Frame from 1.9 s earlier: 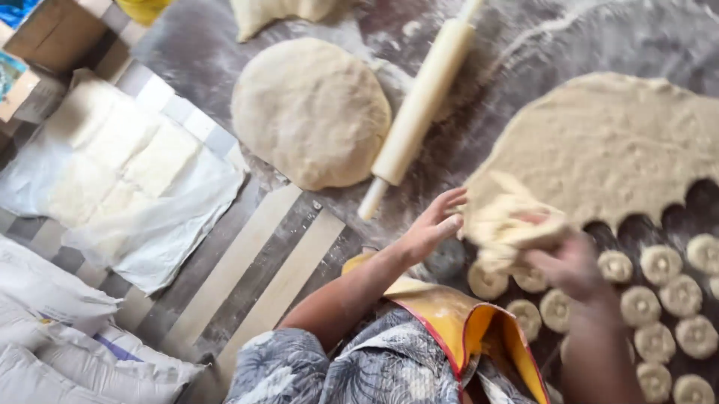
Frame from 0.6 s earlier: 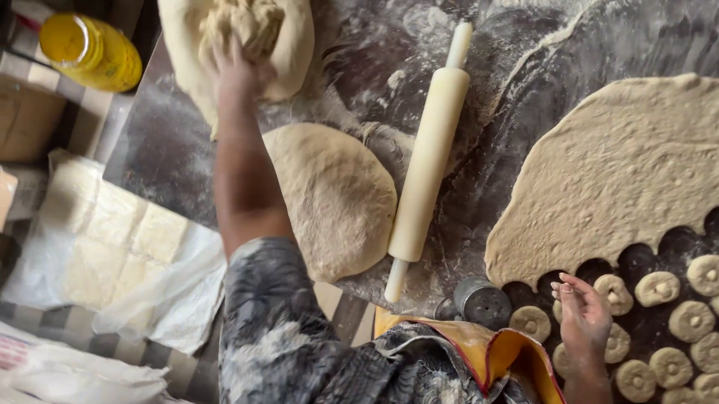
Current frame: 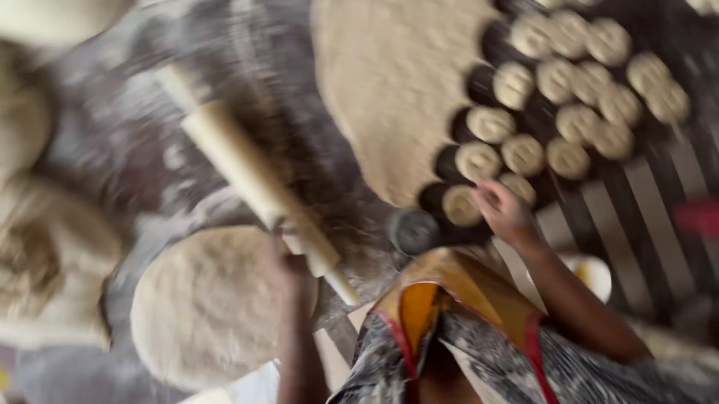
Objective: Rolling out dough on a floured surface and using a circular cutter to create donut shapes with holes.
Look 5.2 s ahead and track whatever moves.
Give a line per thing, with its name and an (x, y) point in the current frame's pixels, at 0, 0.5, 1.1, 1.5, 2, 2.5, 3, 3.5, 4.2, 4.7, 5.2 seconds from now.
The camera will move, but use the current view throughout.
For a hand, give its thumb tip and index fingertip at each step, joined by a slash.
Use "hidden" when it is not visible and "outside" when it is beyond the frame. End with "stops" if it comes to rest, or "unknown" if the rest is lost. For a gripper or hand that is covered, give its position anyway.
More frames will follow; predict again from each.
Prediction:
left hand: (296, 236)/(287, 220) (464, 259)/(464, 210) (508, 229)/(501, 223) (488, 231)/(481, 230) (473, 236)/(469, 239) (520, 232)/(514, 231) (510, 227)/(502, 223) (493, 233)/(486, 232) (494, 232)/(489, 230) (494, 227)/(488, 224) (494, 223)/(488, 220)
right hand: (477, 195)/(477, 185) (521, 159)/(523, 155) (554, 140)/(562, 135) (554, 122)/(564, 114) (534, 201)/(536, 195) (584, 206)/(586, 199) (586, 176)/(592, 167) (583, 118)/(588, 113) (620, 49)/(628, 45) (654, 53)/(660, 53) (629, 85)/(638, 79)

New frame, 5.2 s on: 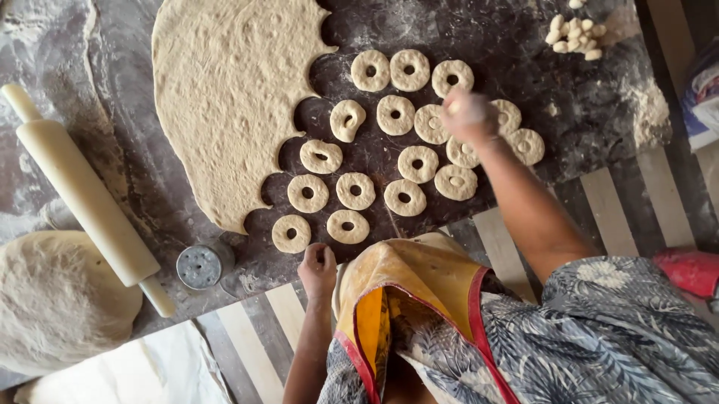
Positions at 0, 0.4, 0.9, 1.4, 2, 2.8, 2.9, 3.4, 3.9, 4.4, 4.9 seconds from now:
bunch of small dough centres: (575, 35) (575, 35) (575, 35) (575, 35) (575, 35) (575, 35) (531, 58) (528, 51) (519, 40) (506, 41) (419, 194)
left hand: (327, 248)/(323, 245) (336, 251)/(332, 248) (342, 257)/(340, 254) (335, 254)/(332, 250) (293, 279)/(291, 277) (324, 189)/(323, 183) (329, 140)/(327, 134) outside outside (458, 81)/(451, 89) (346, 228)/(369, 220)
right hand: (446, 100)/(453, 93) (473, 137)/(482, 130) (488, 154)/(496, 145) (518, 124)/(530, 122) (488, 155)/(495, 145) (554, 93)/(556, 68) (534, 87)/(557, 47) (516, 53)/(527, 29) (505, 48)/(515, 18) (497, 44)/(502, 28) (417, 193)/(411, 187)

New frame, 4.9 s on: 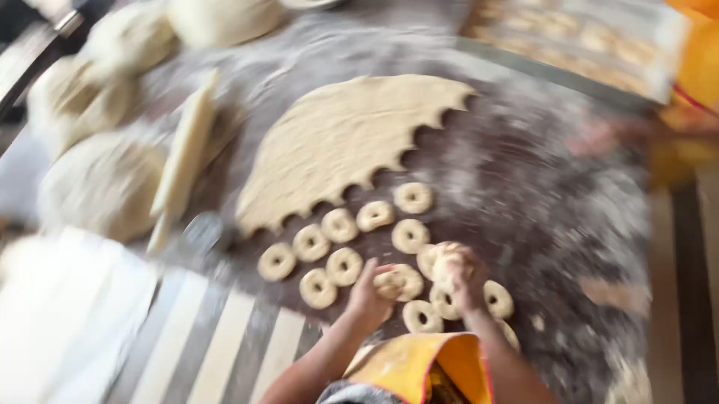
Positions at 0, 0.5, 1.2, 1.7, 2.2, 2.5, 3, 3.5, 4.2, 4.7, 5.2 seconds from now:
bunch of small dough centres: (449, 267) (344, 255) outside outside hidden hidden hidden hidden hidden hidden hidden
dough ring: (276, 261) (276, 261) (276, 261) (276, 261) (276, 261) (276, 261) (263, 264) (262, 286) (301, 290) (358, 276) (418, 216)
dough ring: (318, 288) (318, 288) (318, 288) (318, 288) (318, 288) (318, 288) (317, 280) (353, 283) (439, 185) (499, 116) (499, 116)
left hand: (373, 261)/(394, 266) (322, 238)/(338, 239) outside outside outside (48, 152)/(60, 148) (255, 254)/(260, 232) (258, 278)/(262, 271) (300, 288)/(312, 276) (326, 279)/(330, 257) (274, 240)/(273, 229)
right hand: (454, 261)/(452, 255) (342, 271)/(339, 242) (236, 151)/(242, 139) (321, 233)/(325, 230) (280, 236)/(284, 243) (310, 255)/(326, 253) (322, 281)/(326, 282) (366, 279)/(359, 266) (435, 212)/(445, 207) (360, 279)/(358, 262) (375, 238)/(373, 236)

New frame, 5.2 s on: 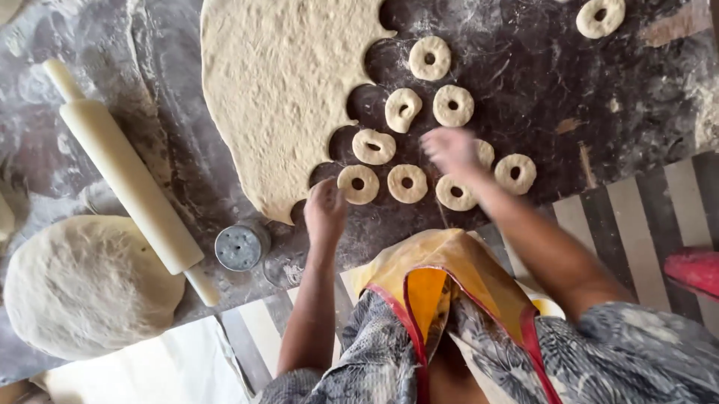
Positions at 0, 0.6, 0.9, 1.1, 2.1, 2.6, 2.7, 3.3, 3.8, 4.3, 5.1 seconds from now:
dough ring: (501, 90) outside stops
dough ring: (357, 184) (367, 200) (382, 193) (414, 156) outside stops
oval dough ring: (374, 146) (381, 154) (502, 58) outside stops
misshapen dough ring: (403, 109) (403, 109) (403, 109) (403, 109) (401, 107) (411, 127) (415, 130) (585, 10) stops
dough ring: (407, 183) (407, 183) (407, 183) (407, 183) (407, 183) (407, 183) (407, 183) (407, 183) (344, 158) outside outside
dough ring: (515, 174) (515, 174) (515, 174) (515, 174) (515, 174) (515, 174) (515, 174) (515, 174) (464, 161) outside outside
left hand: (341, 190)/(332, 180) (363, 201)/(357, 200) (384, 196)/(386, 178) (412, 164)/(417, 146) (402, 101)/(393, 102) (404, 125)/(401, 107) (405, 128)/(400, 108) (351, 156)/(334, 141) (341, 157)/(334, 153) outside (397, 162)/(380, 146)
right hand: (433, 138)/(430, 138) (390, 145)/(390, 139) (515, 60)/(515, 51) (485, 92)/(473, 93) (404, 110)/(412, 102) (424, 116)/(403, 115) (421, 120)/(403, 118) (501, 89)/(506, 88) (461, 163)/(468, 151) outside (436, 116)/(437, 95)

